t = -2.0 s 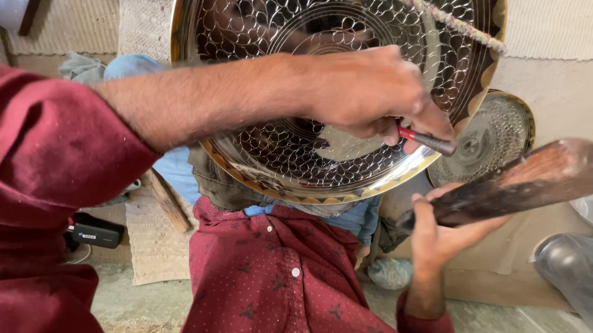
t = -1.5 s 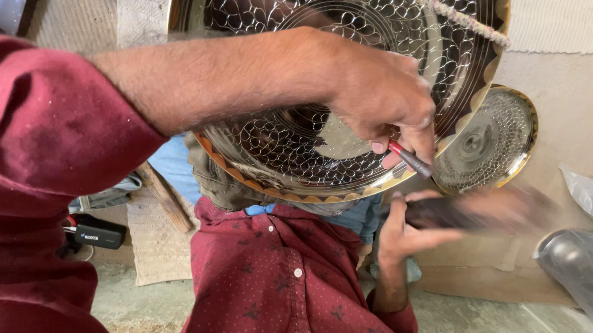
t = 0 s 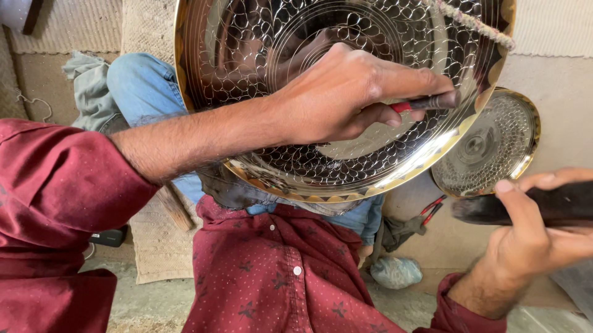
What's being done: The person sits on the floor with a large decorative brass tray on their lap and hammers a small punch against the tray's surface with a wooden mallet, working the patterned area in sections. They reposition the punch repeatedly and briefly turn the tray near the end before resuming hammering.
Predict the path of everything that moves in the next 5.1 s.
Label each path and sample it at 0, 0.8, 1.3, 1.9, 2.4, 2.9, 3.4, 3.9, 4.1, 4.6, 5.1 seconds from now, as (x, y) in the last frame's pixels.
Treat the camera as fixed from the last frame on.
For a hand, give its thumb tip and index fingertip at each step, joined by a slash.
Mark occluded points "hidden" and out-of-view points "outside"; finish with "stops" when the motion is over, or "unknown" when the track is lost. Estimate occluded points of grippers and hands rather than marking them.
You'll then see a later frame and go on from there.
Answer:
small metal punch with red band: (424, 103) (408, 165) (408, 158) (399, 85) (400, 86) (417, 129) (398, 164) (251, 41) outside (214, 4) (219, 141)
dark wooden mallet: (537, 206) (442, 198) (485, 221) (552, 122) (490, 104) (476, 154) (470, 222) (397, 206) (375, 204) (382, 203) (382, 203)
left hand: (387, 117)/(446, 84) (380, 154)/(425, 184) (383, 151)/(438, 175) (380, 102)/(411, 66) (388, 111)/(418, 69) (377, 128)/(442, 116) (372, 152)/(422, 179) outside outside outside/(195, 23) (239, 137)/(225, 154)
right hand: (505, 189)/outside (408, 200)/(462, 212) (415, 195)/(495, 206) (480, 166)/(525, 135) (474, 161)/(531, 111) (451, 197)/(491, 169) (413, 198)/(474, 203) (386, 192)/(396, 179) (388, 203)/(394, 170) (492, 34)/outside (507, 50)/(518, 11)

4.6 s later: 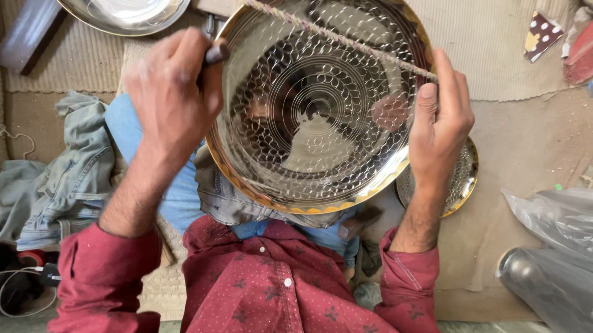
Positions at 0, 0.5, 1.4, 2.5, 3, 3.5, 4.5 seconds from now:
small metal punch with red band: (213, 55) (208, 171) (203, 148) (200, 146) (185, 126) (294, 97) (363, 140)
dark wooden mallet: (359, 223) (359, 223) (359, 223) (359, 223) (359, 223) (362, 223) (490, 224)
left hand: (209, 46)/(196, 69) (228, 167)/(213, 183) (210, 133)/(192, 154) (207, 131)/(192, 151) (210, 136)/(183, 126) (294, 125)/(295, 89) (335, 147)/(377, 127)
right hand: (429, 82)/(444, 49) (442, 93)/(445, 67) (460, 100)/(448, 77) (446, 106)/(450, 78) (458, 118)/(464, 91) (385, 225)/(369, 201) (421, 253)/(466, 210)

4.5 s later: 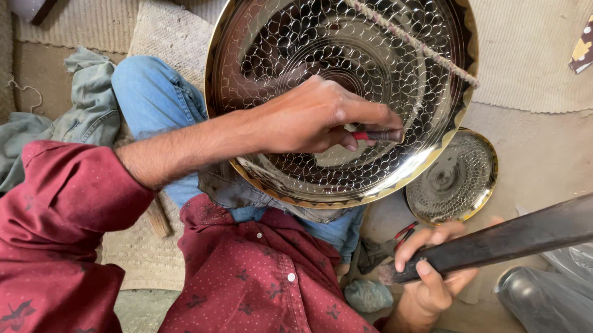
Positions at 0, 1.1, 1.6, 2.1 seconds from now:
small metal punch with red band: (378, 136) (378, 159) (376, 134) (338, 107)
dark wooden mallet: (500, 242) (420, 186) (482, 151) (445, 97)
left hand: (347, 140)/(395, 124) (350, 166)/(402, 154) (361, 142)/(390, 120) (331, 122)/(339, 93)
right hand: (421, 262)/(476, 224) (398, 209)/(452, 199) (425, 193)/(494, 153) (459, 172)/(471, 105)

